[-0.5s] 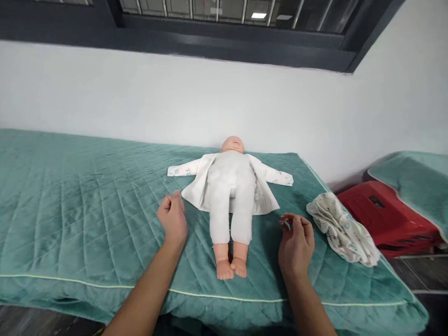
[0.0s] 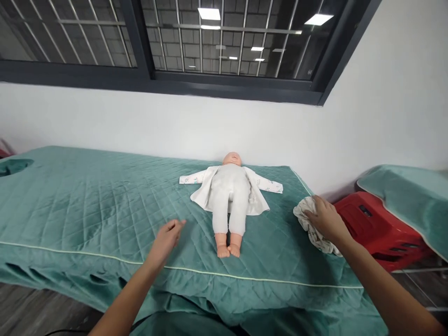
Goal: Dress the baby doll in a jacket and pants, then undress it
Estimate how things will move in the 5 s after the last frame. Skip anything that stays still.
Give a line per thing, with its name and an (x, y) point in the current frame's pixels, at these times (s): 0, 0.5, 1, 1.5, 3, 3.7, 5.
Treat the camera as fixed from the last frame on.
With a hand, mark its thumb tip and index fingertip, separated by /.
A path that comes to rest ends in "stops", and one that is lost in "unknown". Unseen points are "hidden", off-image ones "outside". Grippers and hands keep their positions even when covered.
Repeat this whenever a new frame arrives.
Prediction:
white patterned baby pants: (314, 227) (319, 236) (320, 236) (298, 225) (221, 223) (216, 223) (231, 265)
left hand: (187, 219)/(177, 234) (216, 235)/(207, 240) (189, 225)/(185, 233) (197, 213)/(193, 223) (220, 178)/(216, 182) (222, 190)/(224, 188) (235, 240)/(236, 237)
right hand: (306, 209)/(310, 198) (293, 203)/(292, 207) (297, 207)/(299, 210) (280, 194)/(280, 196) (224, 196)/(222, 196) (223, 217)/(219, 212) (240, 245)/(237, 238)

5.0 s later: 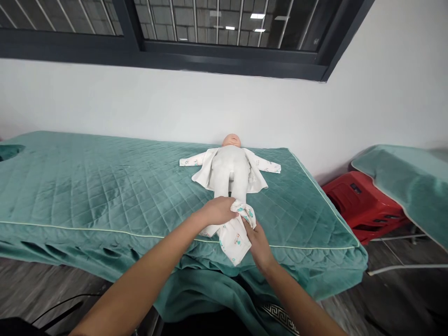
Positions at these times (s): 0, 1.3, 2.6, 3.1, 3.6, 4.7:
white patterned baby pants: (234, 233) (231, 196) (223, 190) (222, 191) (225, 189) (226, 187)
baby doll: (231, 170) (228, 164) (224, 161) stops
left hand: (238, 212)/(238, 211) (237, 174)/(235, 173) (225, 175)/(227, 173) (223, 171)/(224, 173) (223, 174)/(225, 170) (221, 175)/(225, 169)
right hand: (242, 216)/(239, 212) (250, 180)/(249, 179) (231, 171)/(236, 173) (225, 177)/(224, 177) (225, 175)/(224, 173) (230, 174)/(229, 169)

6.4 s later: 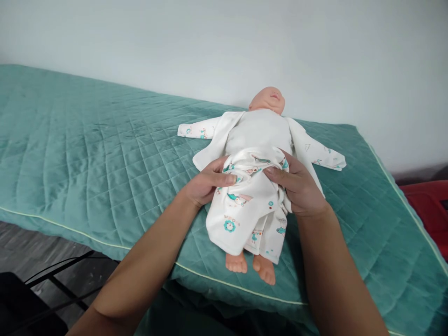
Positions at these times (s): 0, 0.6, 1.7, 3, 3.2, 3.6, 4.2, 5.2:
white patterned baby pants: (249, 201) (250, 202) (248, 206) (252, 209) (253, 209) (251, 221) (258, 272) (248, 255)
left hand: (240, 178)/(251, 168) (253, 187)/(260, 173) (250, 175)/(256, 170) (250, 184)/(255, 171) (248, 183)/(254, 172) (248, 205)/(250, 185) (256, 293)/(248, 254) (223, 264)/(221, 257)
right hand: (263, 166)/(257, 158) (263, 164)/(254, 152) (249, 193)/(248, 184) (248, 206)/(252, 199) (247, 204)/(247, 197) (244, 206)/(240, 196) (251, 232)/(248, 226) (243, 234)/(246, 223)

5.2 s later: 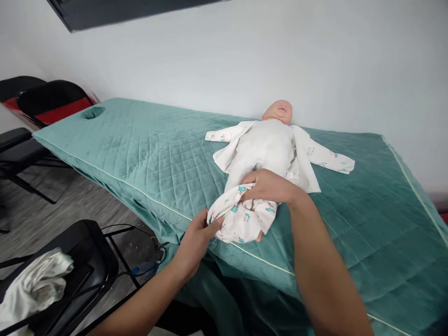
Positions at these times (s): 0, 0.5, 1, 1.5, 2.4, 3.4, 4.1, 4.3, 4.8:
white patterned baby pants: (242, 217) (242, 213) (239, 207) (241, 197) (242, 197) (246, 195) stops
left hand: (223, 216)/(224, 218) (221, 204)/(222, 205) (223, 186)/(220, 189) (226, 170)/(227, 168) (231, 169)/(232, 166) (225, 158)/(225, 169) (225, 153)/(221, 151) (221, 148)/(218, 150) (208, 146)/(206, 145)
right hand: (239, 199)/(244, 197) (241, 200)/(248, 199) (239, 200)/(238, 194) (243, 188)/(237, 183) (241, 185)/(236, 180) (257, 162)/(252, 162) (312, 162)/(315, 159) (300, 167)/(303, 166) (297, 162)/(301, 162)

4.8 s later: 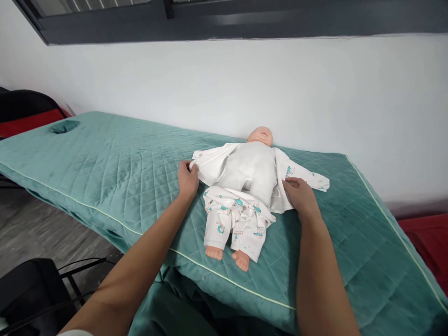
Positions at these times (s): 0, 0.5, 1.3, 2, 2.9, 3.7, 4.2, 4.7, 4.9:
white patterned baby pants: (237, 217) (237, 217) (236, 216) (238, 218) (232, 225) (234, 220) (237, 213) (239, 209) (240, 208)
white baby jacket: (283, 177) (288, 180) (274, 162) stops
left hand: (195, 165)/(193, 164) (215, 181)/(218, 182) (217, 183)/(221, 185) (222, 183)/(223, 183) (221, 190)/(219, 191) (220, 183)/(218, 184) (220, 177)/(216, 179) (221, 172)/(218, 176) (223, 173)/(218, 177)
right hand: (280, 181)/(284, 181) (297, 182)/(300, 183) (273, 191)/(272, 201) (263, 196)/(264, 201) (249, 216)/(246, 208) (253, 212)/(256, 208) (264, 202)/(274, 212) (268, 177)/(274, 191) (264, 171)/(271, 183)

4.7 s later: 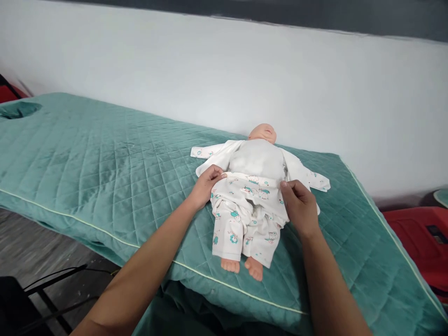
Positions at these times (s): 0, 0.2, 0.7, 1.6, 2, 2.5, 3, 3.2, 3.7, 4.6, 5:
white patterned baby pants: (247, 213) (248, 211) (249, 212) (252, 214) (251, 215) (254, 213) (253, 213) (252, 215) (251, 215) (252, 205) (253, 206)
left hand: (229, 174)/(223, 177) (230, 174)/(224, 178) (232, 181)/(228, 180) (229, 185)/(231, 185) (232, 183)/(239, 177) (236, 179)/(244, 170) (234, 177)/(235, 176) (232, 177)/(232, 178) (236, 165)/(237, 162) (248, 151)/(242, 153) (242, 156)/(237, 158)
right hand: (282, 180)/(286, 195) (276, 173)/(283, 185) (279, 189)/(278, 188) (282, 185)/(289, 183) (272, 190)/(280, 183) (276, 187)/(281, 179) (279, 186)/(281, 181) (281, 184)/(284, 181) (276, 188)/(282, 183) (273, 161)/(281, 170) (285, 164)/(287, 171)

